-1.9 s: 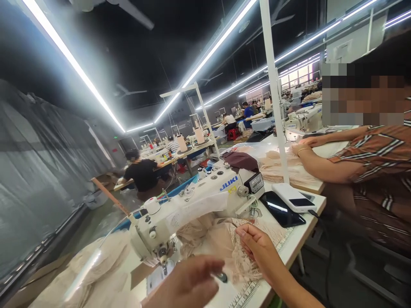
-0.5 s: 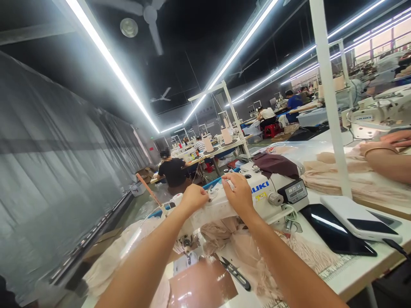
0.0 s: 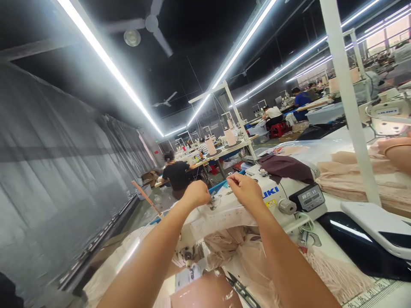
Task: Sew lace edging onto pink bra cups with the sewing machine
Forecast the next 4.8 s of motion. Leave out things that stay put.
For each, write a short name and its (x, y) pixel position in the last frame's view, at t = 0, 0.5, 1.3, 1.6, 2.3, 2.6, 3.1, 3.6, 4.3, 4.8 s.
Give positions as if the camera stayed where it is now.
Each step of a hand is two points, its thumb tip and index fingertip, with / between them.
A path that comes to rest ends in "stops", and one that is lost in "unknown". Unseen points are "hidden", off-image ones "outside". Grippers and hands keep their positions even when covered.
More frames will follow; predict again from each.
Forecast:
left hand: (205, 198)/(207, 200) (217, 200)/(216, 204) (212, 201)/(212, 206) (210, 191)/(212, 196) (212, 191)/(211, 196) (213, 201)/(211, 208) (218, 195)/(216, 200) (208, 195)/(206, 201) (209, 195)/(206, 201) (213, 201)/(209, 208)

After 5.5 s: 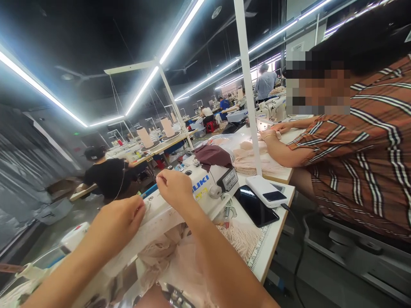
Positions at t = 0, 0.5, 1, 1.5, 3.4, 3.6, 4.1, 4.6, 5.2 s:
left hand: (143, 208)/(138, 219) (144, 196)/(140, 204) (133, 210)/(129, 218) (154, 191)/(144, 202) outside outside outside outside outside
right hand: (160, 177)/(158, 180) (159, 178)/(158, 181) (159, 177)/(157, 180) (159, 177)/(157, 180) outside outside outside outside outside

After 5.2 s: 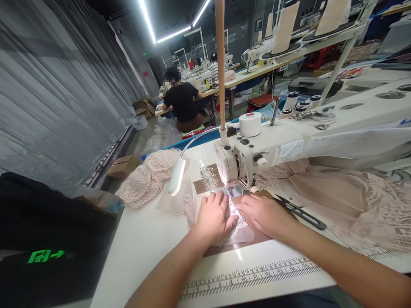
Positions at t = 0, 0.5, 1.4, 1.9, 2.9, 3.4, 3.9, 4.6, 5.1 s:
pink lace bra cup: (226, 221) (231, 220) (231, 217) (229, 213) (217, 206) (214, 200) (211, 192) (200, 195) (200, 197)
left hand: (239, 217)/(230, 197) (233, 212)/(233, 200) (235, 216)/(235, 200) (229, 213)/(235, 198) (227, 215)/(237, 203) (227, 210)/(237, 205) (222, 202)/(232, 197) (214, 202)/(218, 204) (211, 208)/(217, 212)
right hand: (248, 209)/(245, 214) (246, 208)/(238, 209) (248, 209)/(239, 210) (247, 208)/(238, 209) (251, 216)/(247, 224) (250, 212)/(240, 214) (246, 208)/(233, 204) (268, 206)/(261, 202) (295, 209)/(274, 200)

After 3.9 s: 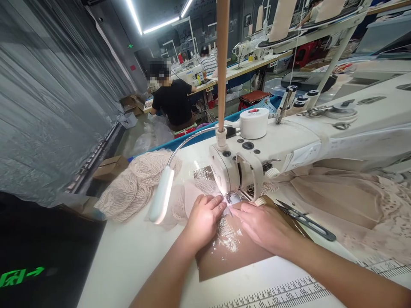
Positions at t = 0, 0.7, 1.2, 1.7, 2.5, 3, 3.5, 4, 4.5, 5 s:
black thread snips: (308, 222) hidden hidden (281, 215) (235, 216) (229, 223) (231, 227) (228, 226) (226, 231) (240, 227)
pink lace bra cup: (205, 199) (194, 205) (193, 208) (223, 262) (222, 263) (219, 261) (222, 265) (223, 271) (227, 275) (233, 271)
left hand: (219, 211)/(230, 204) (210, 212)/(215, 214) (207, 220)/(213, 224) (214, 233)/(207, 199) (223, 232)/(222, 231) (219, 228)/(219, 230) (223, 233)/(223, 233) (219, 239)/(223, 233) (224, 240)/(223, 242) (194, 230)/(194, 228)
right hand: (245, 217)/(231, 212) (270, 215)/(262, 210) (298, 215)/(275, 205) (284, 220)/(277, 215) (224, 219)/(240, 227) (230, 227)/(221, 223) (223, 229)/(221, 229) (228, 227)/(223, 227) (225, 231)/(224, 234) (228, 233)/(236, 239)

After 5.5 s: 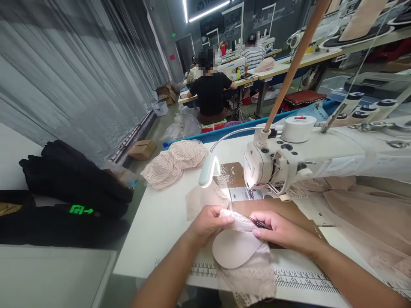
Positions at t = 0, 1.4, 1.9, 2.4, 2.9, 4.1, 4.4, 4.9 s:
black thread snips: (261, 224) (281, 238) (264, 222) (247, 206) (245, 214) (236, 217) (239, 213) (244, 209)
pink lace bra cup: (241, 248) (282, 244) (285, 249) (288, 257) stops
pink lace bra cup: (204, 199) (208, 223) (215, 235) (220, 244) (220, 243) (212, 239) (218, 241) (225, 242)
left hand: (236, 220)/(235, 221) (206, 217)/(213, 206) (229, 214)/(227, 217) (236, 218)/(231, 216) (236, 217)/(236, 219) (215, 215)/(216, 207) (226, 219)/(228, 206) (234, 221)/(232, 219)
right hand: (250, 229)/(254, 232) (293, 238)/(287, 242) unknown

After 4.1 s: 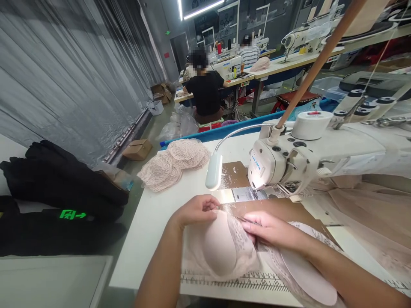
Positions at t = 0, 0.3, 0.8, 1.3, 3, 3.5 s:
black thread snips: (243, 220) (245, 216) (251, 211) (250, 217) (233, 206) hidden
pink lace bra cup: (304, 268) (304, 268) (304, 268) (304, 268) (226, 239) (180, 151)
pink lace bra cup: (220, 246) (227, 248) (234, 249) (236, 249) (184, 243) (160, 172)
left hand: (220, 219)/(220, 210) (233, 222)/(233, 208) (241, 224)/(238, 222) (243, 221)/(242, 222) (174, 228)/(176, 228) (167, 172)/(165, 161)
right hand: (241, 222)/(249, 233) (237, 220)/(242, 224) (245, 212)/(239, 210) (244, 219)/(240, 216) (230, 208)/(225, 205) (192, 167)/(183, 162)

